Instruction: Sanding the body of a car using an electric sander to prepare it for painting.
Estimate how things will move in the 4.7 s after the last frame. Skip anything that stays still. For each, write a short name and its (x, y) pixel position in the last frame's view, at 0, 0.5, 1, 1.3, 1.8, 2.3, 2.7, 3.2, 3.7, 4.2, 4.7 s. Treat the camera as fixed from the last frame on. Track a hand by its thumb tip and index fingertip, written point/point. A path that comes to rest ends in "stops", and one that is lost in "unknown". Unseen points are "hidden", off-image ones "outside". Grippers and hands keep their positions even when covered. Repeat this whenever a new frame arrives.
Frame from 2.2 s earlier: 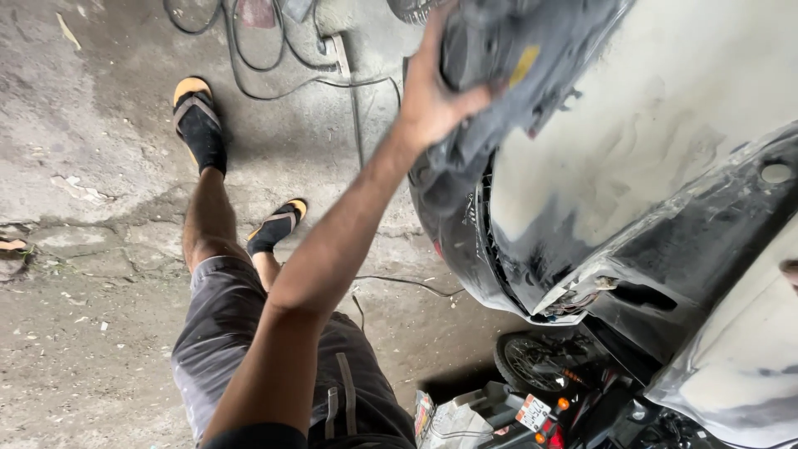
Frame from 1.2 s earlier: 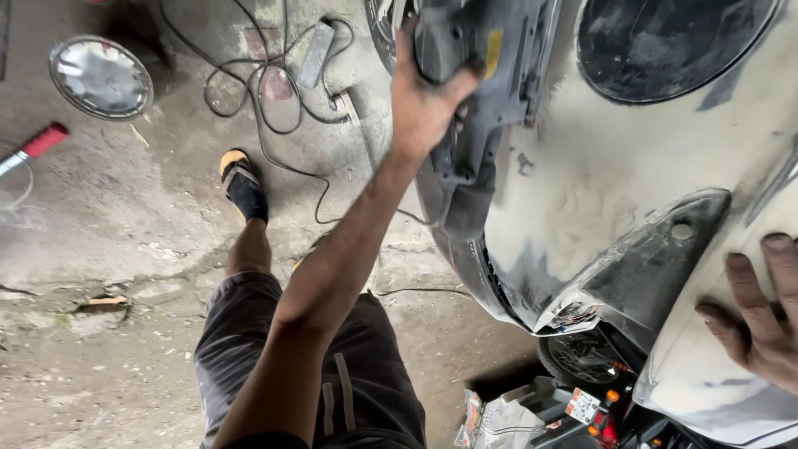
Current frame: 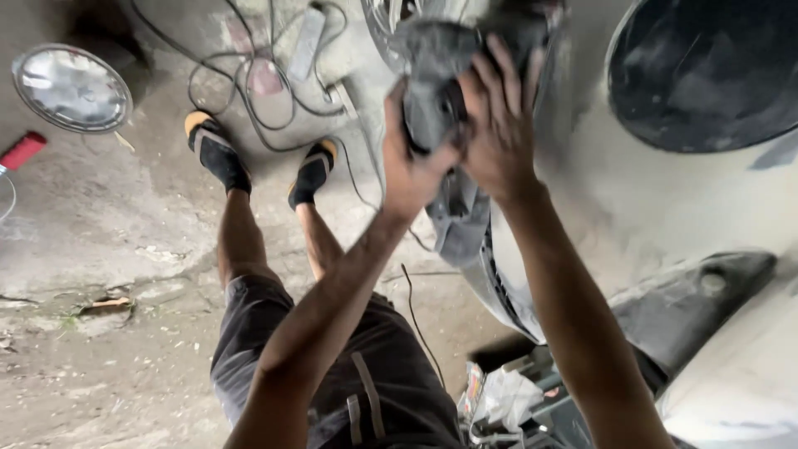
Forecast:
dark grey electric sander: (459, 112) (511, 236) (431, 88) (468, 170) (469, 170) (495, 235) (457, 110) (487, 219) (449, 108) (467, 153) (449, 145)
left hand: (460, 139)/(414, 84) (512, 270)/(474, 210) (443, 96)/(387, 30) (470, 202)/(426, 146) (474, 192)/(429, 134) (506, 250)/(460, 189) (479, 116)/(423, 66) (498, 235)/(443, 176) (466, 125)/(413, 64) (480, 185)/(421, 118) (450, 171)/(404, 111)
right hand: (450, 117)/(463, 76) (494, 239)/(515, 214) (439, 78)/(442, 19) (450, 186)/(471, 143) (443, 181)/(469, 130) (481, 221)/(494, 181) (443, 121)/(468, 43) (465, 218)/(485, 165) (438, 108)/(459, 47) (463, 155)/(477, 115) (433, 150)/(449, 109)

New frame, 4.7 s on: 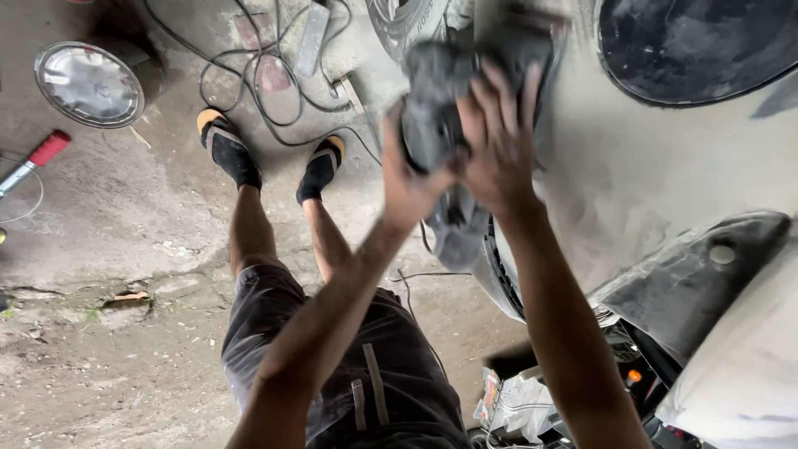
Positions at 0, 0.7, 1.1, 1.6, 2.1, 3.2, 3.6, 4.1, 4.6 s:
dark grey electric sander: (459, 131) (420, 53) (471, 184) (432, 51) (483, 167) (483, 194) (448, 73) (472, 25) (486, 78)
left hand: (460, 158)/(413, 96) (428, 46)/outside (470, 213)/(424, 157) (451, 46)/outside (498, 198)/(438, 138) (487, 220)/(443, 162) (466, 83)/(399, 27) (502, 22)/outside (499, 86)/(440, 30)
right hand: (443, 136)/(460, 93) (430, 34)/outside (459, 192)/(471, 162) (430, 47)/outside (469, 189)/(490, 138) (481, 193)/(486, 162) (432, 73)/(459, 5) (459, 31)/outside (466, 81)/(492, 23)

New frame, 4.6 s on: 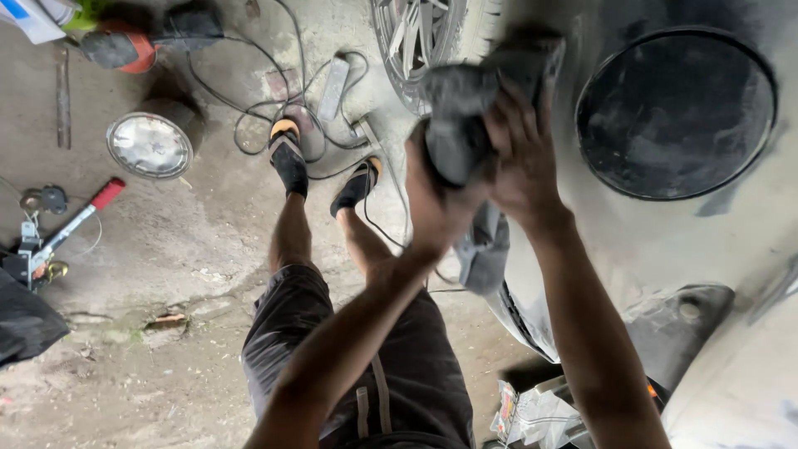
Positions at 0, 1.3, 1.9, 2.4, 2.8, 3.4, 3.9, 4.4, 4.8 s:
dark grey electric sander: (480, 147) (475, 120) (487, 93) (468, 45) (476, 95) (473, 123) (471, 168) (458, 36) (499, 143)
left hand: (490, 158)/(437, 110) (488, 143)/(433, 89) (505, 124)/(445, 43) (498, 67)/outside (491, 121)/(428, 45) (475, 170)/(420, 95) (476, 206)/(430, 137) (482, 40)/outside (505, 182)/(453, 113)
right hand: (463, 145)/(483, 100) (450, 127)/(483, 64) (483, 104)/(504, 51) (450, 50)/outside (463, 109)/(489, 46) (460, 157)/(480, 105) (470, 180)/(475, 150) (462, 35)/outside (479, 153)/(509, 116)

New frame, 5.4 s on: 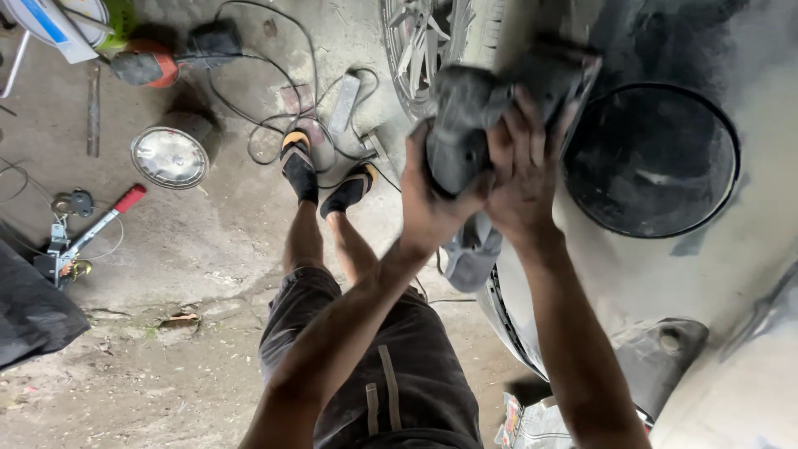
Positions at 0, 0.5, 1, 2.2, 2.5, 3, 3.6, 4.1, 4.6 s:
dark grey electric sander: (484, 152) (432, 95) (455, 202) (421, 89) (447, 187) (428, 80) (478, 205) (467, 186) (482, 214)
left hand: (487, 172)/(436, 109) (437, 87)/(391, 35) (455, 210)/(415, 163) (435, 95)/(388, 36) (450, 219)/(407, 165) (451, 88)/(401, 30) (480, 245)/(435, 187) (465, 223)/(422, 167) (485, 240)/(439, 184)
right hand: (479, 147)/(489, 109) (442, 81)/(454, 20) (438, 194)/(453, 153) (428, 80)/(443, 18) (440, 201)/(452, 167) (442, 71)/(463, 21) (482, 219)/(486, 197) (465, 200)/(471, 177) (489, 218)/(490, 195)

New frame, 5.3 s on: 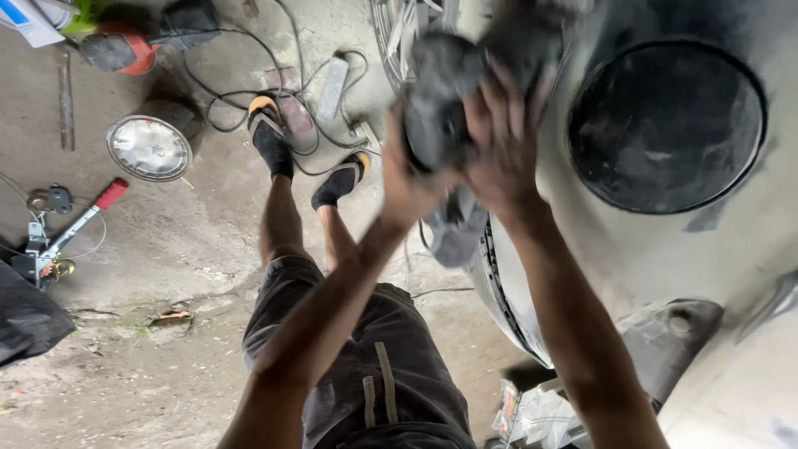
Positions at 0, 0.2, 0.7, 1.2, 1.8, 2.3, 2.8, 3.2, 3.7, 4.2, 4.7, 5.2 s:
dark grey electric sander: (461, 125) (475, 190) (428, 45) (485, 90) (507, 91) (514, 77) (495, 50) (500, 74) (515, 99) (450, 43) (493, 119) (477, 121)
left hand: (468, 153)/(417, 86) (479, 214)/(433, 151) (452, 33)/outside (498, 109)/(438, 46) (516, 133)/(450, 64) (530, 112)/(458, 38) (516, 79)/(448, 6) (515, 103)/(451, 38) (527, 138)/(462, 66) (472, 37)/outside (499, 153)/(444, 79) (480, 150)/(427, 90)
right hand: (447, 142)/(468, 88) (467, 186)/(481, 151) (420, 57)/outside (473, 105)/(495, 40) (472, 110)/(514, 50) (480, 94)/(519, 29) (475, 78)/(519, 3) (472, 92)/(510, 24) (483, 121)/(522, 63) (439, 60)/outside (483, 123)/(505, 78) (468, 135)/(481, 87)

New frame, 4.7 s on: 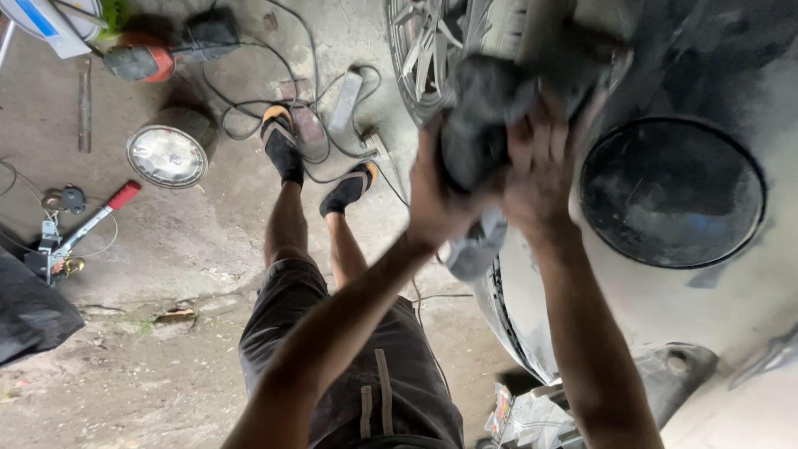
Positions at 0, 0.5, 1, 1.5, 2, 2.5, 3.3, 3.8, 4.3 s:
dark grey electric sander: (496, 140) (481, 141) (479, 131) (472, 198) (447, 93) (471, 206) (486, 121) (491, 124) (467, 108)
left hand: (503, 174)/(451, 102) (483, 170)/(433, 111) (487, 163)/(440, 95) (473, 231)/(432, 171) (444, 34)/(430, 32) (473, 224)/(427, 172) (503, 139)/(446, 77) (512, 146)/(445, 76) (495, 111)/(447, 51)
right hand: (486, 142)/(509, 101) (472, 152)/(486, 108) (458, 143)/(495, 93) (472, 207)/(476, 177) (450, 73)/(466, 25) (475, 208)/(474, 170) (464, 129)/(505, 65) (463, 131)/(514, 59) (479, 117)/(492, 56)

